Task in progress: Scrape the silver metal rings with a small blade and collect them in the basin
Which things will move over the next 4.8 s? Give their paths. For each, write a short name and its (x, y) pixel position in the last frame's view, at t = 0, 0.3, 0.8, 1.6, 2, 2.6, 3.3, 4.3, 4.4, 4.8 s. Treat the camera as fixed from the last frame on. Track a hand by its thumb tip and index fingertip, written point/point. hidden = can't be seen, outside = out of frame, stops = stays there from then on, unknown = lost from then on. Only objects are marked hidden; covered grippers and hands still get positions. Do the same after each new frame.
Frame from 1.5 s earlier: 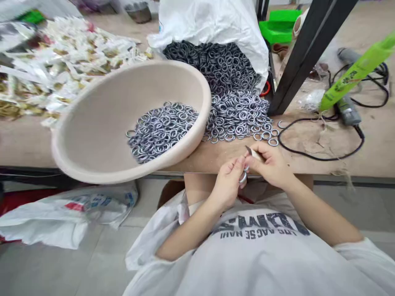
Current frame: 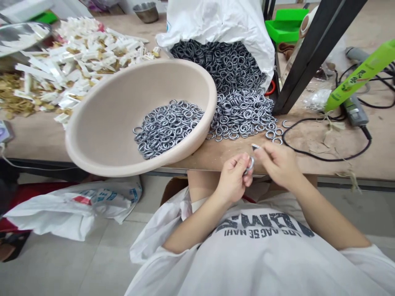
small blade with pale wrapped handle: (257, 148) (270, 135) (269, 138) (262, 145) (251, 163) (253, 154) (258, 164) (264, 141) (278, 139) (267, 149)
handful of silver metal rings: (249, 165) (235, 161) (233, 154) (247, 163) (244, 159) (204, 156) (244, 154) (253, 166) (243, 159) (252, 153)
left hand: (251, 151)/(248, 166) (237, 148)/(237, 156) (245, 144)/(240, 146) (247, 147)/(248, 164) (245, 145)/(245, 162) (198, 139)/(211, 152) (244, 162)/(244, 152) (249, 156)/(249, 173) (244, 154)/(247, 166) (248, 150)/(253, 155)
right hand: (256, 151)/(264, 162) (265, 138)/(271, 136) (257, 141)/(258, 143) (255, 149)/(255, 151) (250, 168)/(260, 175) (245, 159)/(249, 158) (247, 150)/(250, 160) (264, 142)/(266, 153) (270, 141)/(274, 141) (258, 148)/(258, 154)

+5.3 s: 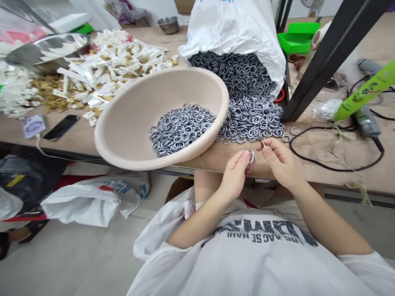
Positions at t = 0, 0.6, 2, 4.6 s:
small blade with pale wrapped handle: (264, 146) (272, 142) (265, 152) (294, 127)
handful of silver metal rings: (251, 159) (260, 172) (254, 161) hidden
left hand: (250, 151)/(252, 165) (257, 162)/(254, 178) (255, 152)/(254, 168) unknown
right hand: (262, 147)/(259, 153) (271, 144)/(272, 152) (261, 154)/(261, 161) (274, 126)/(272, 128)

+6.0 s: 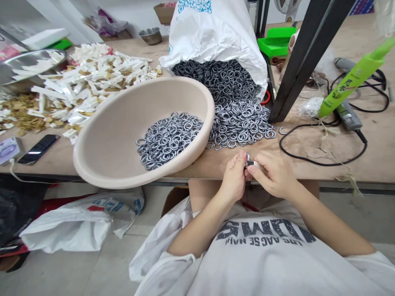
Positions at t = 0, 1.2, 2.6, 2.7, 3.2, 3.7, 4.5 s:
small blade with pale wrapped handle: (252, 163) (249, 133) (254, 147) (255, 148) (242, 167) (253, 140) (260, 155)
handful of silver metal rings: (248, 160) (224, 152) (248, 168) (239, 159) (241, 159) (220, 160) (251, 160)
left hand: (247, 149)/(245, 163) (234, 144)/(234, 145) (243, 147)/(243, 167) (239, 145)/(241, 166) (239, 148)/(239, 164) (217, 146)/(222, 147) (251, 148)/(252, 161)
right hand: (249, 168)/(260, 173) (242, 137)/(246, 138) (254, 149)/(265, 161) (254, 151)/(264, 163) (244, 164)/(256, 173) (250, 142)/(255, 141) (251, 155)/(251, 146)

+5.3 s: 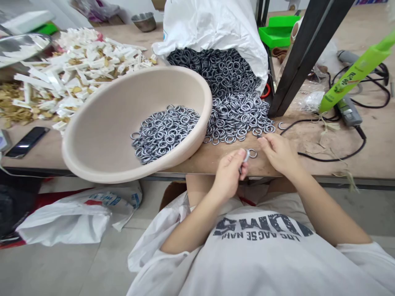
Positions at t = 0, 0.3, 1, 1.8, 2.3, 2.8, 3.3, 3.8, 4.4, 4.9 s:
small blade with pale wrapped handle: (259, 139) (256, 148) (258, 150) (252, 138) (253, 132) (258, 143) (245, 152) (243, 156) (243, 149) (250, 139)
handful of silver metal rings: (244, 159) (226, 153) (246, 162) (245, 163) (226, 156) (244, 147) (241, 152) (240, 155) (214, 157) (235, 154)
left hand: (246, 148)/(246, 162) (228, 144)/(232, 141) (243, 143)/(245, 160) (241, 147)/(241, 166) (228, 143)/(232, 142) (244, 140)/(245, 150) (243, 143)/(241, 154) (242, 145)/(240, 158) (214, 147)/(219, 144) (247, 150)/(243, 154)
right hand: (257, 142)/(261, 147) (251, 151)/(254, 147) (246, 150)/(247, 149) (250, 143)/(258, 153) (242, 134)/(248, 139) (244, 147)/(248, 143) (246, 155)/(254, 163) (242, 159)/(254, 166) (239, 154)/(239, 147) (253, 144)/(247, 139)

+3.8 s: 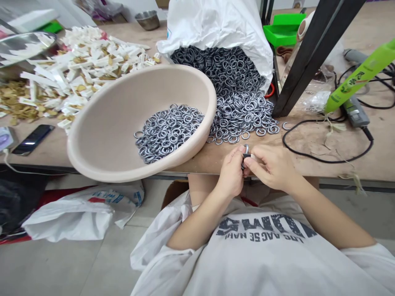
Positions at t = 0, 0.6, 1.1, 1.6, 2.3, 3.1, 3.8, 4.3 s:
small blade with pale wrapped handle: (248, 156) (247, 149) (254, 139) (264, 139) (265, 144) (266, 149) (266, 142) (255, 153)
handful of silver metal rings: (245, 155) (218, 157) (239, 155) (248, 155) (235, 165) hidden hidden hidden
left hand: (248, 145)/(244, 158) (218, 147)/(223, 144) (252, 150)/(248, 154) (248, 143)/(248, 159) (232, 149)/(233, 169) (251, 151)/(250, 162) (253, 150)/(251, 165) (253, 155)/(250, 169)
right hand: (247, 159)/(259, 166) (243, 154)/(243, 147) (257, 145)/(251, 139) (255, 141)/(255, 149) (260, 131)/(262, 140) (256, 149)/(255, 154) (255, 148)/(256, 152) (255, 152)/(261, 163)

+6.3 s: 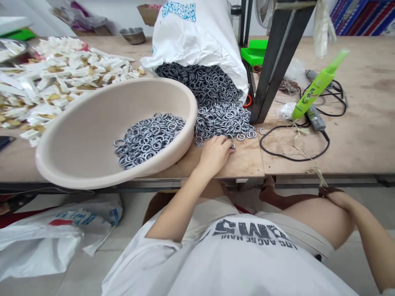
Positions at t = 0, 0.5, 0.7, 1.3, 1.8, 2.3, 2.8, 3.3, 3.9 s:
small blade with pale wrapped handle: hidden (357, 200) (338, 189) (260, 142) (245, 143) (231, 150) (231, 151) (236, 137) (241, 147)
handful of silver metal rings: (232, 146) (230, 142) (232, 142) (240, 143) (231, 144) (227, 146) (227, 146) (212, 146) (228, 152)
left hand: (233, 149)/(232, 146) (229, 145)/(229, 143) (229, 142)/(229, 142) (246, 142)/(237, 145) (232, 141)/(233, 151) (227, 139)/(226, 152) (227, 140)/(227, 154) (218, 146)/(218, 138) (225, 144)/(227, 157)

